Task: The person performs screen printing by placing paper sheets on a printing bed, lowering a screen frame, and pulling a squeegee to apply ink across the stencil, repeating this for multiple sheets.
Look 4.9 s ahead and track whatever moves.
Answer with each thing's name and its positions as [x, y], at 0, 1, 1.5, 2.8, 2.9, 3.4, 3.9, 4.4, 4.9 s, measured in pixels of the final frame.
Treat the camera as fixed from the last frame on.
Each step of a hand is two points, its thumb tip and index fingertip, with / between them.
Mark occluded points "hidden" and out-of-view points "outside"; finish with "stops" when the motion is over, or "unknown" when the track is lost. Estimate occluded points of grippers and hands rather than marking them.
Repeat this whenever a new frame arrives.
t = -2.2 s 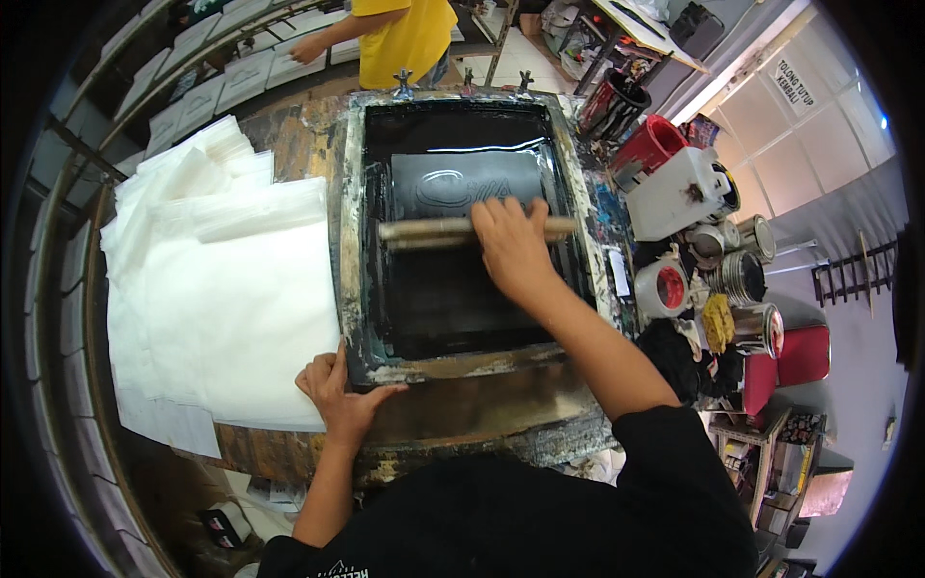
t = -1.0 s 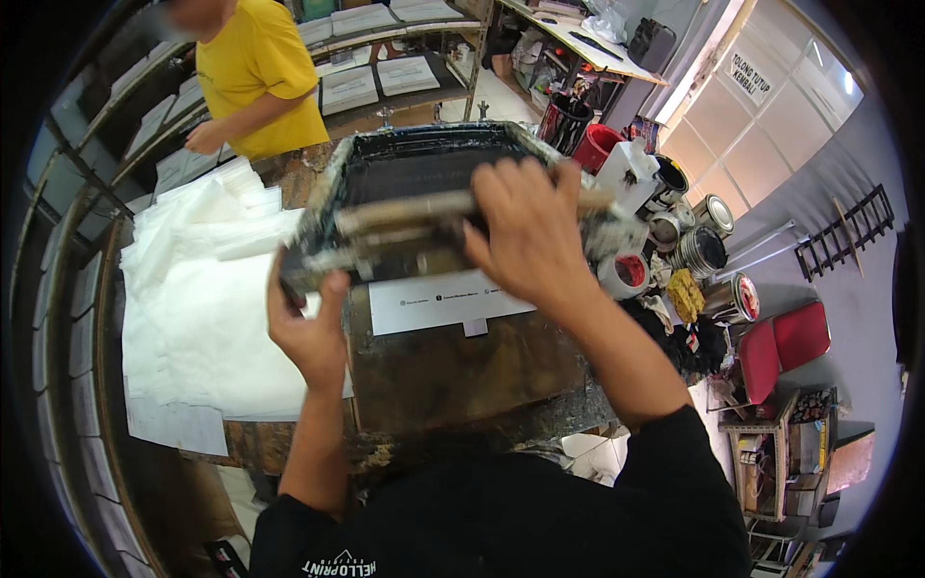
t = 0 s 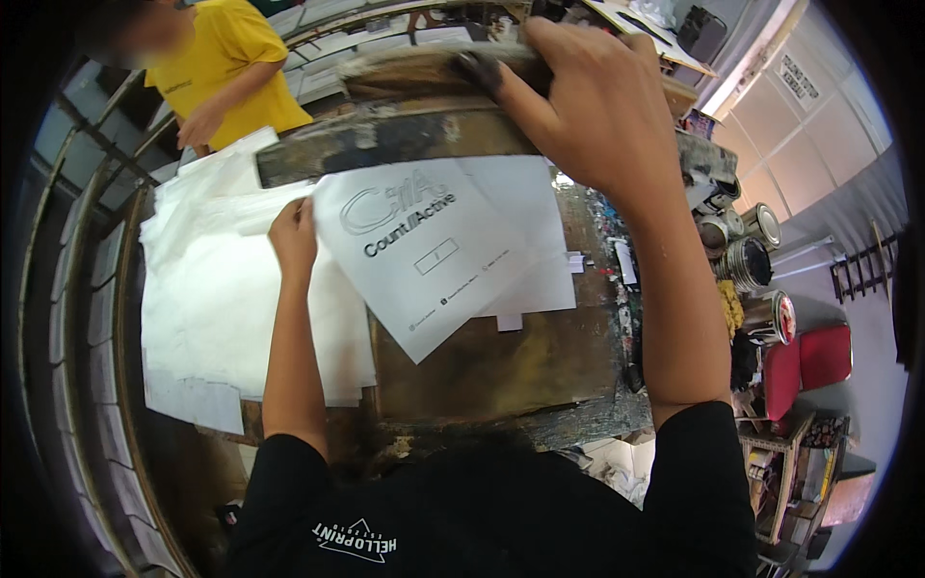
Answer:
wooden squeegee: [506, 79] [499, 96] [509, 76] [509, 96] [510, 158] [494, 167] [494, 179] [508, 288] [489, 203]
wooden screen printing frame: [491, 127] [482, 132] [492, 114] [485, 131] [480, 164] [483, 225] stops
white sheet: [423, 249] [236, 114] [236, 114] [236, 114] [236, 114] hidden hidden hidden hidden
white sheet: hidden hidden [357, 280] [482, 255] stops
left hand: [307, 200]/[305, 201] [372, 337]/[359, 300] [430, 298]/[423, 270] [416, 250]/[369, 203] [362, 277]/[308, 206] [428, 365]/[365, 317] [427, 370]/[367, 318] [425, 359]/[367, 319] [420, 372]/[367, 328]
right hand: [490, 67]/[534, 43] [502, 92]/[537, 55] [487, 69]/[530, 45] [489, 94]/[532, 64] [508, 171]/[547, 146] [507, 176]/[499, 157] [506, 191]/[497, 168] [525, 290]/[514, 278] [504, 210]/[491, 189]

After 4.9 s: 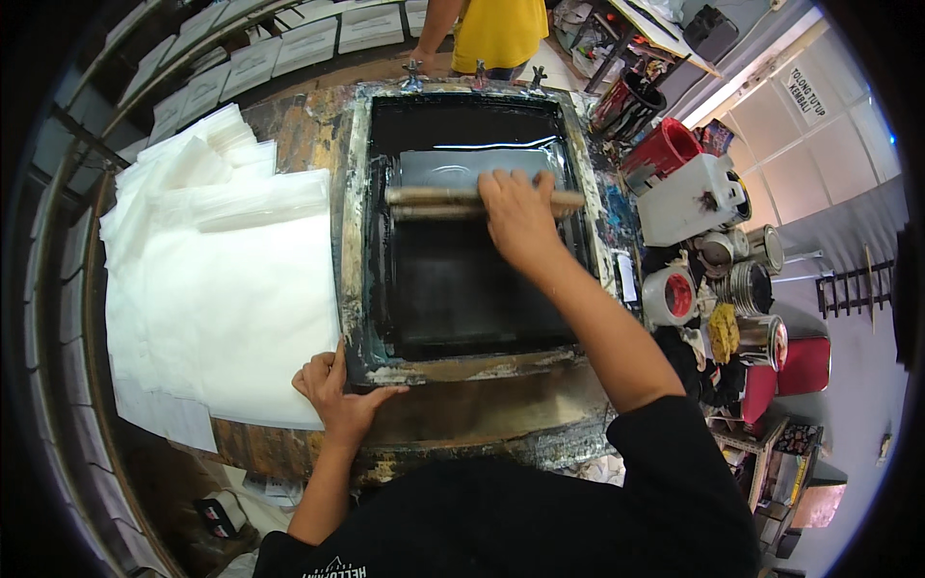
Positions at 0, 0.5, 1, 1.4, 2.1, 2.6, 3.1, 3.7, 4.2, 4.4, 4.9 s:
wooden squeegee: [483, 202] [491, 120] [526, 302] [570, 129] [551, 63] [570, 112] [567, 125] [564, 112] [567, 105] [576, 110] [564, 111]
wooden screen printing frame: [471, 231] [471, 231] [496, 226] [516, 165] [507, 112] [501, 136] [499, 143] [489, 131] [487, 128] [489, 137] [489, 144]
white sheet: [482, 283] [482, 283] [482, 283] [482, 283] [449, 242] [240, 225] [212, 240] [212, 240] [212, 240] hidden hidden
stack of white sheets: [249, 296] [249, 296] [249, 296] [249, 296] [249, 296] [249, 296] [249, 296] [249, 296] [257, 322] [240, 293] [250, 247]
left hand: [401, 390]/[342, 341] [401, 389]/[328, 337] [381, 350]/[307, 303] [336, 172]/[335, 159] [329, 143]/[321, 155] [142, 253]/[149, 255] [263, 349]/[254, 332] [262, 214]/[276, 161] [253, 216]/[258, 207] [243, 190]/[252, 181] [279, 163]/[251, 116]
right hand: [498, 211]/[487, 187] [505, 140]/[505, 108] [520, 316]/[541, 286] [545, 113]/[602, 90] [549, 38]/[611, 49] [555, 114]/[615, 78] [564, 141]/[609, 90] [585, 133]/[627, 96] [566, 132]/[632, 108] [555, 135]/[632, 114] [573, 130]/[628, 99]

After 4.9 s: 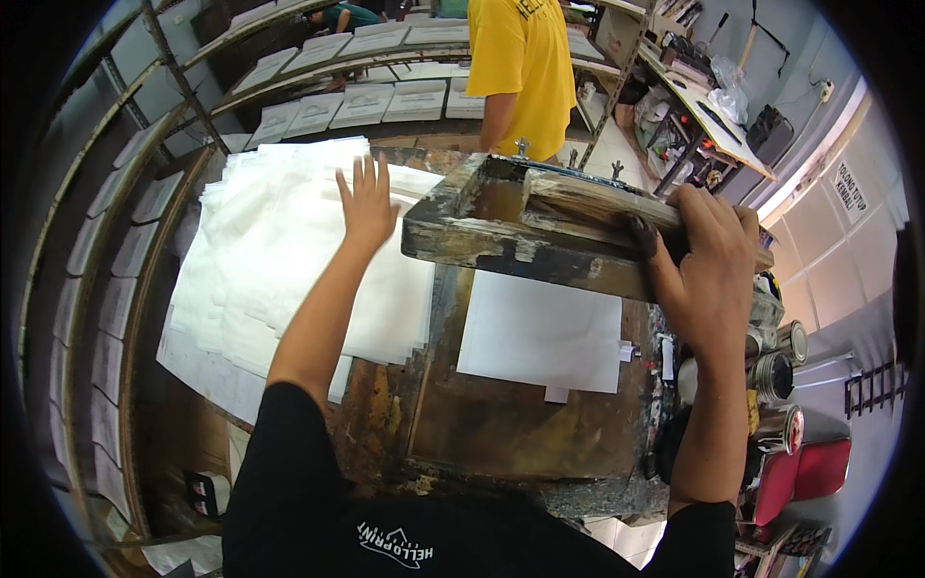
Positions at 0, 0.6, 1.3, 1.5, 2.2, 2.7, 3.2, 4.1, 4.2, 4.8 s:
wooden squeegee: [640, 214] [648, 214] [646, 207] [648, 211] [649, 209] [588, 320] [577, 228] [566, 360] [566, 357] [562, 259]
wooden screen printing frame: [585, 228] [595, 213] [595, 218] [587, 220] [591, 217] [565, 277] [557, 299] stops
white sheet: hidden [381, 293] [565, 329] [577, 327] [586, 340] stops
left hand: [394, 201]/[381, 154] [386, 312]/[354, 276] [580, 355]/[584, 325] [595, 358]/[599, 329] [575, 430]/[572, 371] [474, 383]/[437, 314] [464, 420]/[418, 353] [464, 410]/[422, 351] [464, 409]/[422, 352] [457, 422]/[417, 363]
right hand: [644, 226]/[679, 209] [643, 225]/[678, 211] [629, 204]/[660, 183] [627, 199]/[658, 179] [626, 196]/[659, 177] [590, 344]/[601, 305] [582, 239]/[583, 218] [572, 375]/[575, 351] [572, 372]/[576, 346] [568, 269]/[566, 243]

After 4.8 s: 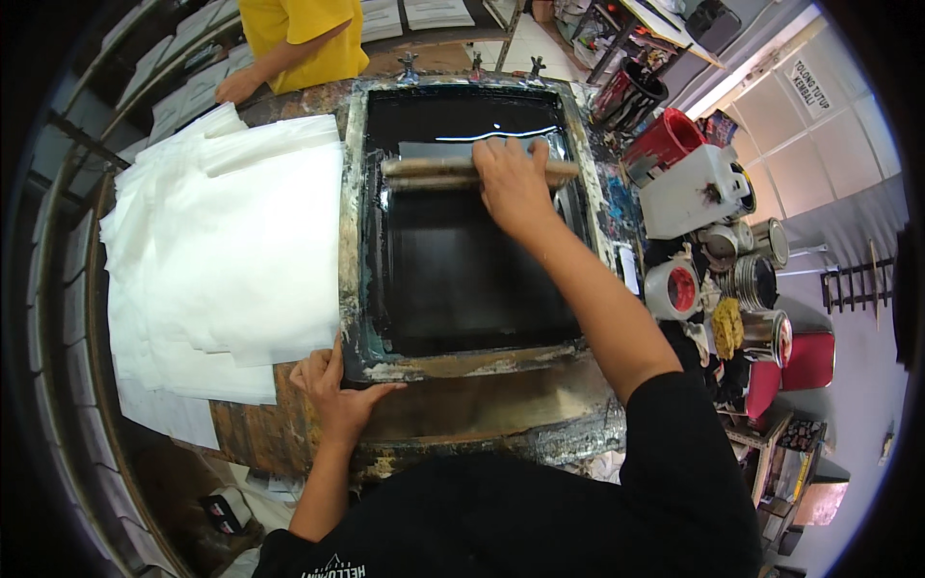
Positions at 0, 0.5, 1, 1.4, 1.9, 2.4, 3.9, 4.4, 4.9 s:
wooden squeegee: [478, 173] [498, 117] [531, 287] [569, 38] [563, 11] [569, 72] [602, 85] [510, 257] [477, 126]
wooden screen printing frame: [471, 228] [471, 228] [496, 216] [509, 102] [511, 77] [507, 112] [519, 109] [482, 225] [470, 228]
white sheet: [503, 303] [503, 303] [503, 303] [474, 239] [467, 227] [262, 273] [144, 142] stops
left hand: [400, 388]/[340, 335] [393, 379]/[331, 328] [360, 328]/[285, 275] [375, 154]/[365, 146] [354, 129]/[361, 134] [162, 338]/[169, 335] [549, 347]/[545, 249] [393, 370]/[336, 306] [404, 387]/[337, 324]
right hand: [489, 183]/[479, 154] [514, 147]/[515, 109] [514, 293]/[554, 259] [541, 24]/[606, 27] outside [538, 61]/[591, 18] [541, 16]/[625, 63] [520, 274]/[518, 232] [484, 137]/[480, 113]

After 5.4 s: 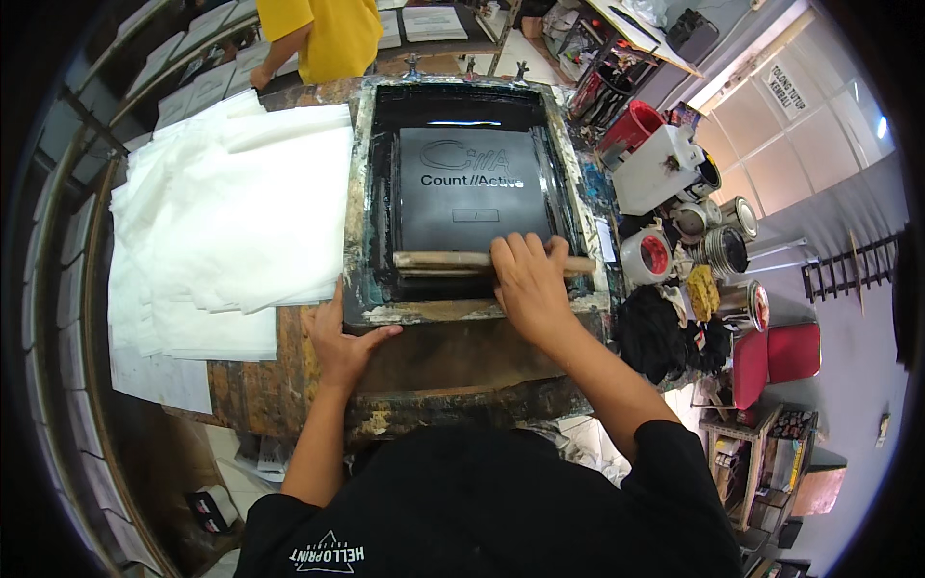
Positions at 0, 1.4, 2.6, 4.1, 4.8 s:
wooden squeegee: [491, 264] [501, 150] [518, 34] [556, 49] [525, 47]
wooden screen printing frame: [471, 199] [475, 192] [487, 77] [524, 92] [498, 96]
white sheet: hidden hidden [468, 203] [193, 132] [193, 132]
stack of white sheets: [267, 210] [267, 210] [267, 210] [267, 210] [282, 225]
left hand: [399, 332]/[343, 278] [394, 325]/[332, 275] [386, 112]/[380, 93] [529, 281]/[536, 250] [350, 185]/[333, 185]
right hand: [506, 271]/[498, 258] [513, 175]/[516, 136] outside/[561, 43] [507, 12]/[567, 62] [494, 37]/[546, 33]

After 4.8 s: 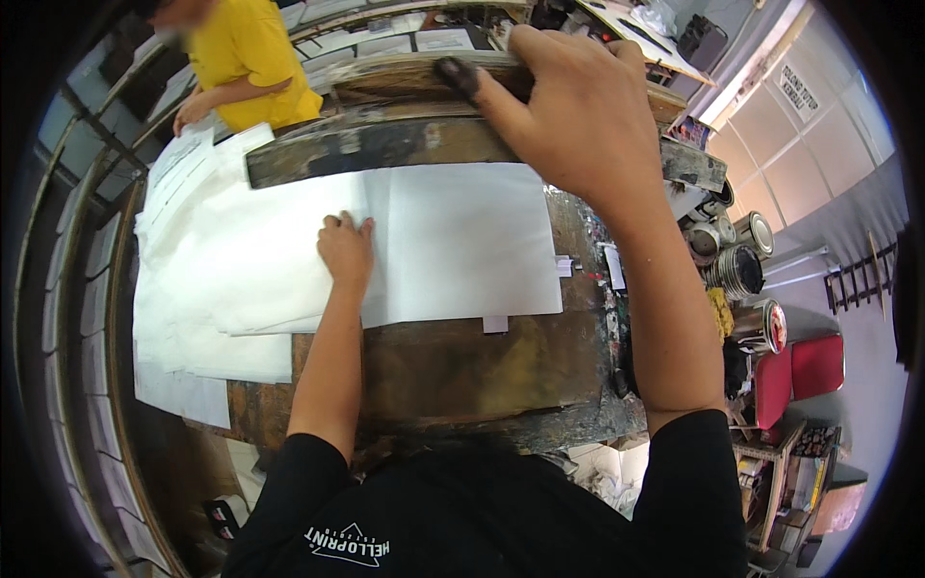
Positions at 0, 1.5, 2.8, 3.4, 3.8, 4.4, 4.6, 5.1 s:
wooden squeegee: [499, 84] [512, 85] [474, 145] [492, 301] [492, 304] [474, 155] [479, 139] [504, 284]
wooden screen printing frame: [484, 133] [504, 126] [473, 232] [473, 232] [473, 232] [473, 232] [473, 232] [479, 223]
white sheet: [471, 241] [495, 232] hidden hidden hidden hidden hidden hidden
stack of white sheets: [296, 257] [283, 242] stops
left hand: [362, 217]/[347, 216] [538, 292]/[536, 237] [411, 373]/[351, 313] [410, 362]/[353, 307] [408, 365]/[357, 313] [405, 377]/[351, 321] [405, 375]/[347, 316] [396, 338]/[334, 290]
right hand: [463, 79]/[521, 65] [457, 55]/[526, 89] [485, 154]/[476, 136] [510, 296]/[499, 286] [508, 317]/[499, 289] [485, 165]/[478, 145] [488, 155]/[485, 128] [508, 300]/[514, 275]

